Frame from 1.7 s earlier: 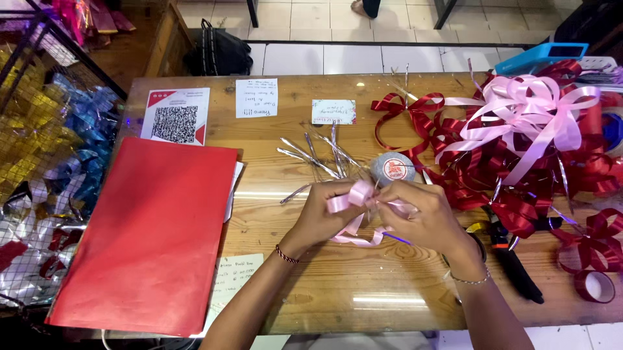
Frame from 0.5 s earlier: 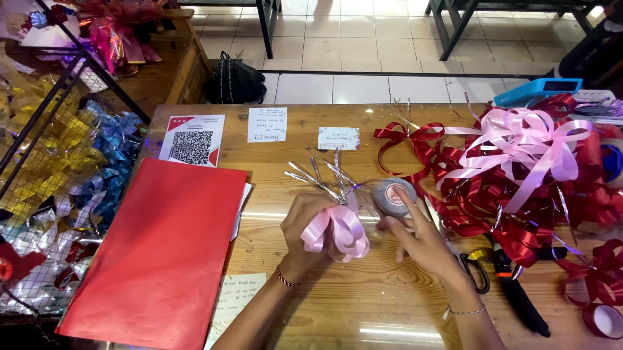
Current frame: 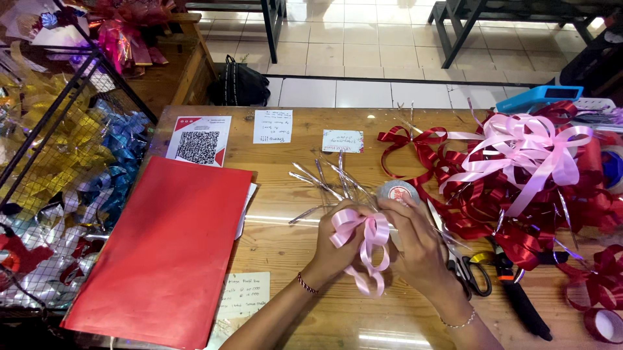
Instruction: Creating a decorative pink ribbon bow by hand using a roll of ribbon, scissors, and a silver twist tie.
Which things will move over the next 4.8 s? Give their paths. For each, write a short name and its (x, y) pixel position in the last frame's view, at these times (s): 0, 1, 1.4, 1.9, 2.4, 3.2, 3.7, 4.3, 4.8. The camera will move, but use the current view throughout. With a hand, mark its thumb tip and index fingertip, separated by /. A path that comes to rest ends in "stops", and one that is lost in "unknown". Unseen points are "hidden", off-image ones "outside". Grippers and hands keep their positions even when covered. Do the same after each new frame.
pink ribbon bow: (364, 228) (359, 226) (359, 216) (361, 220) (360, 221) (361, 225) (323, 216) (362, 218) (376, 208)
silver twist tie: (391, 229) (377, 225) (375, 224) (376, 222) (377, 221) (419, 275) (381, 216) hidden hidden
left hand: (371, 219)/(372, 217) (374, 235)/(371, 221) (371, 224)/(369, 217) (374, 228)/(372, 218) (371, 232)/(371, 217) (370, 234)/(370, 220) (335, 209)/(353, 208) (365, 220)/(360, 181) (375, 208)/(366, 183)
right hand: (373, 231)/(383, 206) (377, 225)/(376, 226) (377, 219)/(378, 220) (385, 218)/(380, 221) (376, 226)/(377, 211) (381, 227)/(373, 227) (414, 219)/(407, 217) (427, 221)/(425, 179) (384, 217)/(385, 211)

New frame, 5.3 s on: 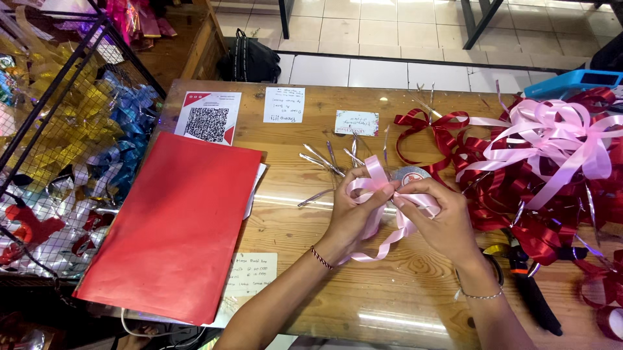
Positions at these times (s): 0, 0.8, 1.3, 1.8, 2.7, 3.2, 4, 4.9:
pink ribbon bow: (389, 192) (408, 173) (408, 175) (404, 182) (423, 155) (406, 166) stops
black-handled scissors: (482, 264) (482, 264) (482, 264) (482, 264) (482, 264) (482, 264) (461, 254) (392, 258)
left hand: (390, 185)/(376, 170) (405, 207)/(379, 168) (384, 202)/(376, 195) (402, 204)/(391, 186) (391, 232)/(386, 200) (378, 220)/(385, 192) (371, 225)/(379, 185) (377, 242)/(394, 206)
right hand: (397, 203)/(398, 191) (415, 178)/(419, 167) (414, 178)/(417, 164) (415, 189)/(410, 173) (437, 158)/(439, 150) (460, 190)/(468, 167) (461, 295)/(455, 276) (405, 288)/(400, 294)

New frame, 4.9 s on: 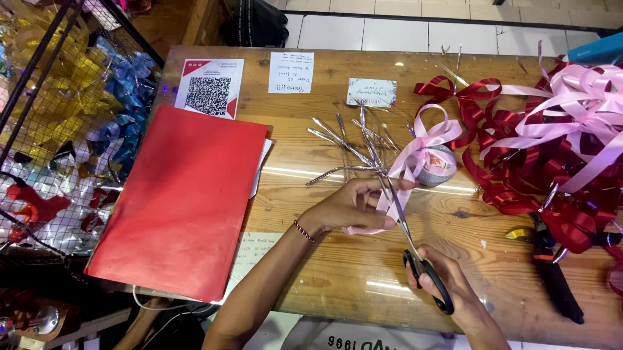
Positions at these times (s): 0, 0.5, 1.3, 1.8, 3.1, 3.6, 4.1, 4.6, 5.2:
pink ribbon bow: (426, 142) (426, 141) (423, 148) (417, 144) outside stops
pink ribbon bow: hidden hidden (335, 239) (335, 239) (347, 220) (383, 179) (416, 208) (408, 202) (484, 142)
black-handled scissors: (413, 253) (431, 252) (490, 231) (500, 239) stops
left hand: (393, 226)/(412, 187) (389, 226)/(406, 186) (358, 175)/(356, 141) (364, 175)/(376, 164) (351, 212)/(339, 198) (379, 185)/(370, 190) (413, 233)/(410, 228) (403, 168)/(413, 158) (384, 173)/(383, 155)
right hand: (422, 276)/(415, 279) (428, 276)/(425, 270) (490, 232)/(495, 227) (423, 157)/(425, 147) (395, 202)/(391, 190) (396, 211)/(382, 202) (419, 199)/(406, 190) (411, 224)/(404, 223) (605, 142)/(601, 117)

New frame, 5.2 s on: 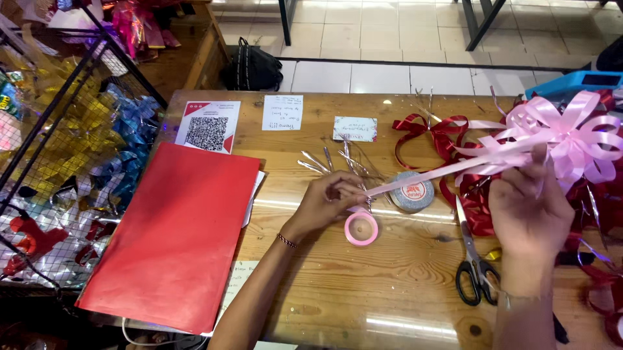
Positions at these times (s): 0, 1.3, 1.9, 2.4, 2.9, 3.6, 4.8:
pink ribbon bow: (448, 171) (428, 168) (378, 186) (361, 185) (347, 174) (340, 165) (337, 170)
left hand: (365, 201)/(363, 185) (351, 185)/(354, 185) (365, 193)/(368, 185) (357, 188)/(358, 185) (344, 183)/(346, 178) (341, 175)/(339, 167) (335, 179)/(334, 172)
right hand: (547, 169)/(540, 148) (517, 180)/(521, 152) (381, 201)/(374, 204) (374, 214)/(366, 208) (387, 207)/(389, 196) (355, 244)/(345, 227) (372, 233)/(363, 235)

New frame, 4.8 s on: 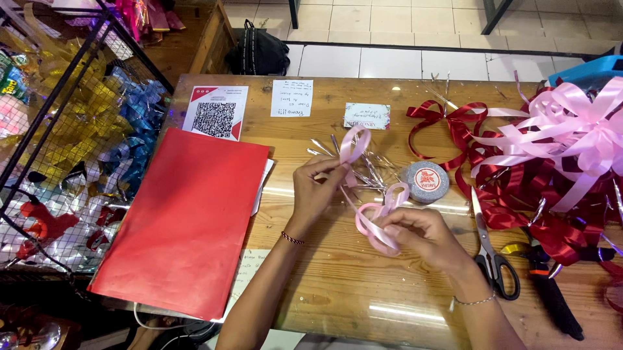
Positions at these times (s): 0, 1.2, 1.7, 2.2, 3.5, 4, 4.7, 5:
pink ribbon bow: (351, 158) (390, 201) (403, 190) (401, 192) (392, 187) (403, 254) (399, 184) (403, 191)
left hand: (348, 168)/(348, 161) (390, 218)/(394, 197) (349, 167)/(385, 185) (402, 199)/(393, 195) (394, 191)/(390, 187) (400, 262)/(412, 254) (400, 187)/(394, 180) (407, 196)/(403, 184)
right hand: (387, 225)/(378, 227) (388, 208)/(388, 201) (405, 193)/(404, 196) (398, 199)/(399, 200) (400, 202)/(397, 200) (416, 199)/(409, 187) (390, 222)/(394, 181) (384, 230)/(406, 166)

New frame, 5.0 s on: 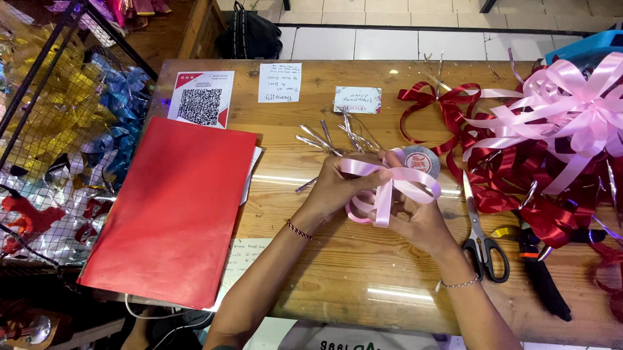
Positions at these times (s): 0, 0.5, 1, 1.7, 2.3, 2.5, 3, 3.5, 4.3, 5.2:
pink ribbon bow: (389, 176) (380, 181) (359, 155) (342, 131) (393, 170) (392, 171) (391, 178) (384, 188) stops
left hand: (393, 181)/(389, 169) (376, 181)/(375, 161) (355, 164)/(360, 158) (341, 133)/(335, 130) (391, 176)/(386, 173) (391, 177)/(387, 177) (386, 185)/(382, 188) (390, 194)/(385, 194) (390, 194)/(389, 187) (387, 191)/(384, 187)
right hand: (370, 217)/(392, 151) (375, 209)/(428, 148) (399, 184)/(407, 158) (391, 193)/(383, 194) (397, 179)/(402, 177) (396, 178)/(403, 180) (413, 171)/(413, 174) (392, 189)/(394, 184) (392, 199)/(391, 195) (387, 205)/(391, 195)

